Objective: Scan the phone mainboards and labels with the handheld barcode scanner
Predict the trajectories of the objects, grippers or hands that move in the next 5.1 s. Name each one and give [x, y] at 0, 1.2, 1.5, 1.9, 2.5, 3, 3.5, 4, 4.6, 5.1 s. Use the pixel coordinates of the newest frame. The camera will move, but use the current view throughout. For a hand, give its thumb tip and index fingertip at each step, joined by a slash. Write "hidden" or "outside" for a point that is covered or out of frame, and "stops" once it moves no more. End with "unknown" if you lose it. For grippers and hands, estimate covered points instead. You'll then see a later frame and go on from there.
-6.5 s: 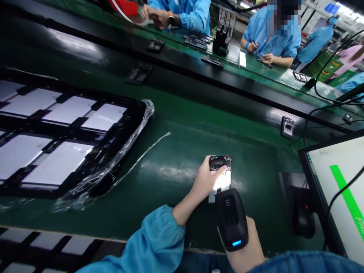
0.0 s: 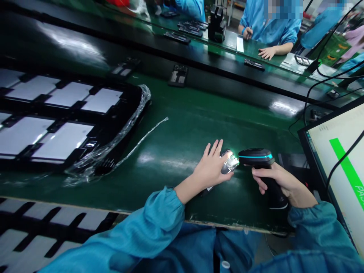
black handheld barcode scanner: [259, 160] [260, 163] [257, 161] [257, 162] [257, 167] [255, 168] [252, 168] [250, 168] [248, 169] [232, 154]
open phone with exposed mainboard: [219, 171] [216, 164] [214, 164] [215, 164] [215, 162] [217, 162] [217, 162] [217, 162] [218, 162] [216, 167]
right hand: [252, 171]/[260, 180] [254, 174]/[252, 174] [250, 173]/[245, 170] [249, 173]/[248, 171] [249, 179]/[248, 175] [245, 177]/[246, 176] [243, 177]/[243, 176] [242, 176]/[242, 175] [239, 177]/[241, 175] [225, 168]/[227, 167]

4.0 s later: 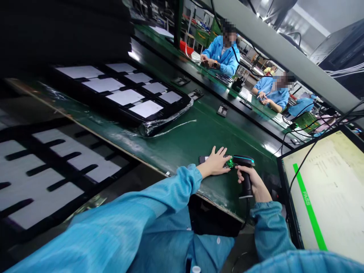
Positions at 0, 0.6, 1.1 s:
black handheld barcode scanner: [244, 163] [243, 162] [237, 149]
right hand: [238, 167]/[237, 168] [237, 165]/[237, 167] [231, 156]/[231, 157]

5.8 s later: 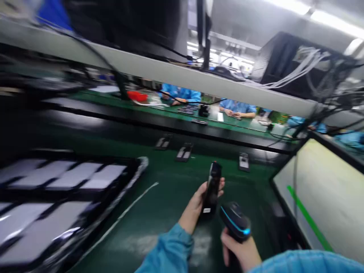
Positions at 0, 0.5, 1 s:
black handheld barcode scanner: [235, 221] [221, 212] [224, 246]
open phone with exposed mainboard: [212, 189] [209, 200] [200, 225]
left hand: [203, 183]/[215, 180] [207, 191]/[215, 196] [207, 197]/[204, 189]
right hand: [216, 232]/[218, 231] [204, 229]/[213, 210] [211, 252]/[216, 247]

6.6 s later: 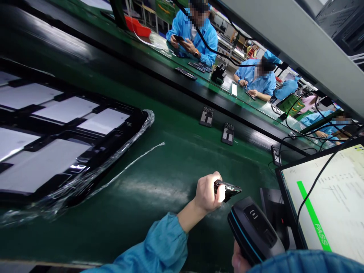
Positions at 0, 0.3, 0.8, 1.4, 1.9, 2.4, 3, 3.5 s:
black handheld barcode scanner: hidden hidden hidden [241, 139] [248, 172] [227, 182] stops
open phone with exposed mainboard: [228, 191] [228, 189] [232, 188] [202, 187] [193, 184] [188, 186] stops
open phone with exposed mainboard: [228, 133] [228, 133] [228, 133] [240, 132] [239, 164] [240, 174] stops
left hand: [221, 185]/[222, 182] [221, 182]/[222, 179] [226, 179]/[226, 178] [205, 167]/[203, 174] [206, 182]/[210, 169] [204, 193]/[207, 175] stops

